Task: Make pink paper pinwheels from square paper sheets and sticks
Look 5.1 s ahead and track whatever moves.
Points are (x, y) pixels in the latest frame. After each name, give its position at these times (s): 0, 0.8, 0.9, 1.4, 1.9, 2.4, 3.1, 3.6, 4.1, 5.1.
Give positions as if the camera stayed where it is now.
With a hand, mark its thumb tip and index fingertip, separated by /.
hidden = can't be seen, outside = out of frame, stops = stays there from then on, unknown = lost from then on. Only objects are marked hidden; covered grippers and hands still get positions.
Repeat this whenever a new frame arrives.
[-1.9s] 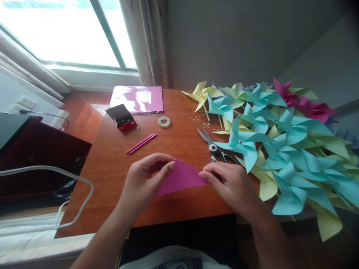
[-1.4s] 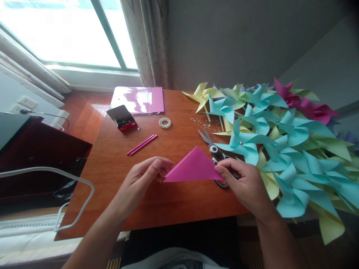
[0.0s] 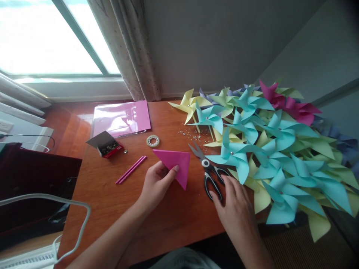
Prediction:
pink square paper sheet: (177, 164) (175, 167) (175, 168) (175, 166) (176, 166) (176, 166) (173, 164) (172, 165) (169, 176) (179, 199)
black and white scissors: (207, 166) (203, 177) (203, 175) (198, 178) (199, 178) (200, 178) (206, 166) (204, 165) (202, 171) (202, 171)
left hand: (182, 167)/(179, 169) (177, 171)/(175, 175) (177, 171)/(175, 175) (177, 171)/(175, 171) (178, 170)/(176, 172) (178, 170)/(176, 172) (175, 168)/(174, 170) (176, 169)/(174, 169) (172, 181)/(171, 182) (175, 214)/(180, 193)
right hand: (213, 188)/(219, 176) (210, 197)/(201, 187) (205, 197)/(200, 182) (197, 196)/(198, 178) (198, 196)/(200, 177) (197, 197)/(201, 178) (204, 182)/(210, 167) (207, 183)/(214, 165) (208, 184)/(210, 170) (192, 207)/(196, 173)

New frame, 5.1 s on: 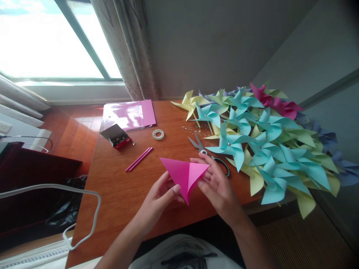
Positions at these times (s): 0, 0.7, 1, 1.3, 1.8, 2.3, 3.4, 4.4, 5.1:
pink square paper sheet: (186, 176) (189, 178) (187, 178) (186, 179) (185, 180) (185, 182) (183, 182) (182, 183) (172, 163)
left hand: (183, 186)/(185, 173) (184, 191)/(185, 173) (183, 192)/(184, 173) (181, 190)/(181, 174) (178, 184)/(180, 172) (178, 186)/(178, 176) (179, 189)/(177, 185) (179, 197)/(177, 186) (171, 184)/(165, 194)
right hand: (198, 180)/(199, 155) (207, 179)/(206, 154) (208, 177)/(211, 152) (208, 175)/(199, 175) (207, 176)/(198, 176) (209, 173)/(202, 170) (193, 170)/(188, 174) (196, 161)/(191, 157) (209, 170)/(212, 161)

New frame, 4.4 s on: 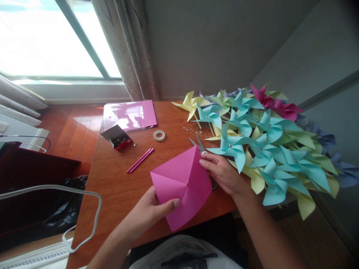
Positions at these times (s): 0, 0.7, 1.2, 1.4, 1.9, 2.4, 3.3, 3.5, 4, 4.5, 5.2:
pink square paper sheet: (184, 185) (174, 164) (174, 158) (175, 155) (175, 139) (173, 138) (172, 142) stops
black and white scissors: (205, 155) (205, 155) (205, 155) (207, 157) (221, 160) (209, 175) (193, 181) stops
left hand: (181, 199)/(179, 188) (173, 186)/(167, 196) (175, 182)/(172, 186) (177, 179)/(173, 183) (180, 159)/(176, 161) (181, 154)/(178, 159) (182, 158)/(178, 162) stops
right hand: (199, 162)/(193, 159) (210, 171)/(213, 162) (210, 173)/(216, 169) (211, 172)/(215, 169) (217, 174)/(216, 180) (211, 194)/(210, 197) (200, 204)/(200, 205) (200, 204)/(200, 203) (200, 204)/(200, 204) (199, 203)/(200, 203) (198, 203)/(201, 206)

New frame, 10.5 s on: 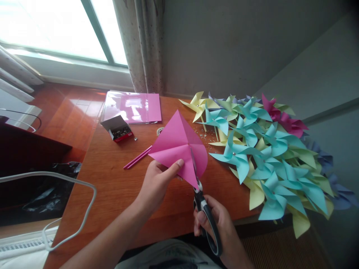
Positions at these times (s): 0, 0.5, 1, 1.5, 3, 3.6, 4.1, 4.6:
pink square paper sheet: (183, 147) (183, 147) (183, 147) (172, 144) (190, 152) (180, 145) stops
black and white scissors: (199, 192) (200, 192) (199, 191) (226, 194) (231, 157) (228, 171) (206, 203) (204, 197)
left hand: (184, 161)/(184, 161) (186, 161)/(184, 163) (185, 161)/(183, 163) (173, 153)/(171, 149) (190, 168)/(186, 171) (184, 163)/(180, 170) stops
right hand: (195, 211)/(197, 212) (197, 210)/(198, 213) (196, 215)/(197, 212) (215, 221)/(221, 215) (208, 163)/(217, 163) (217, 190)/(218, 187) (213, 232)/(209, 225) (210, 222)/(205, 218)

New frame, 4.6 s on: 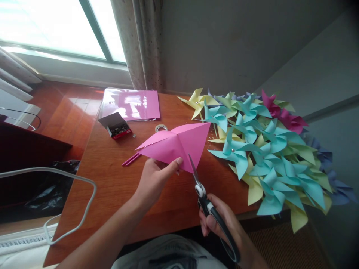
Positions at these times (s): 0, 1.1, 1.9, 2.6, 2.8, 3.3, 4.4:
pink square paper sheet: (178, 144) (180, 145) (179, 146) (180, 146) (181, 148) (184, 150) (184, 147)
black and white scissors: (201, 193) (201, 191) (201, 192) (201, 191) (202, 190) (200, 186) (199, 185)
left hand: (182, 160)/(179, 167) (184, 161)/(180, 167) (184, 161)/(180, 166) (184, 161)/(180, 166) (185, 161)/(180, 167) (190, 165)/(186, 167) (190, 165)/(186, 166)
right hand: (207, 217)/(203, 213) (204, 215)/(203, 212) (202, 213)/(204, 213) (202, 214)/(205, 215) (205, 215)/(203, 214) (203, 209)/(202, 209) (197, 205)/(201, 207)

